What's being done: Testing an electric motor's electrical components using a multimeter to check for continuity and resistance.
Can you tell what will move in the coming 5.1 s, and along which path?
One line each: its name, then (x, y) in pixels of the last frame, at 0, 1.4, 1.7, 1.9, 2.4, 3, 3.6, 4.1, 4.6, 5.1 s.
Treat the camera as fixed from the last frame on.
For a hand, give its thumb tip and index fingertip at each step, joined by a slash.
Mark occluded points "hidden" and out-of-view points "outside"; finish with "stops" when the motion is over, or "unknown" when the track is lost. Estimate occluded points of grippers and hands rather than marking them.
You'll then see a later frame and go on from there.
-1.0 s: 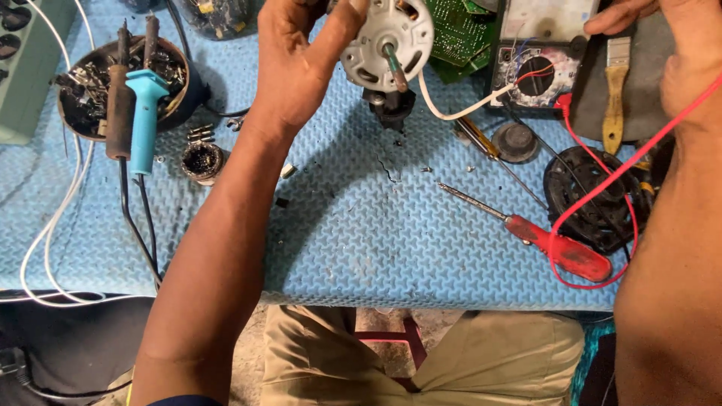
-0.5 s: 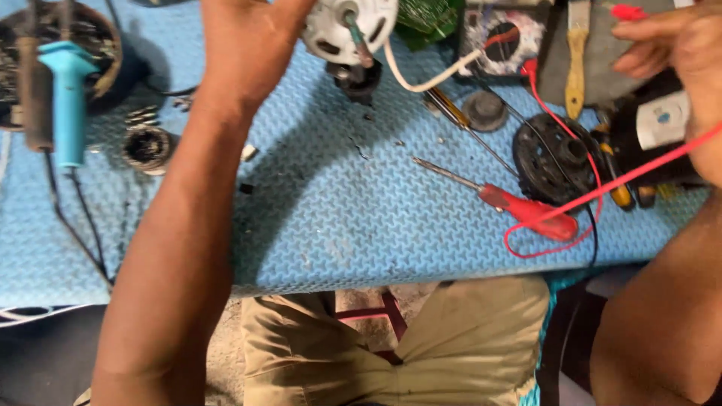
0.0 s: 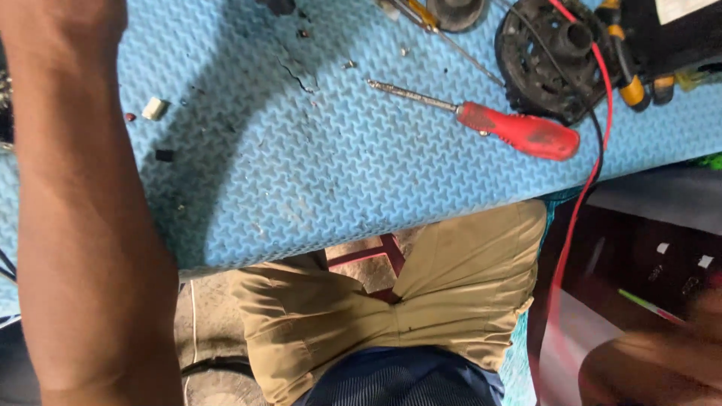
red multimeter probe with lead: hidden (486, 289) outside outside outside outside outside outside outside outside
black multimeter probe with lead: (570, 85) (582, 198) (572, 62) outside outside outside (342, 28) (357, 28) (375, 31) (424, 42)

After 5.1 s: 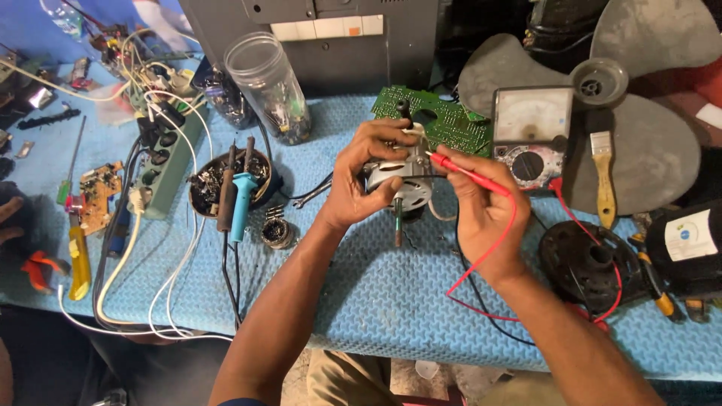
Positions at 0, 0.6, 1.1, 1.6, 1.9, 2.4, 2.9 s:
red multimeter probe with lead: (468, 175) (470, 171) (489, 153) (473, 157) stops
black multimeter probe with lead: (460, 254) (465, 249) (462, 235) stops
right hand: (454, 172)/(451, 160) (457, 167)/(451, 159) (485, 148)/(471, 141) (471, 149)/(454, 147) stops

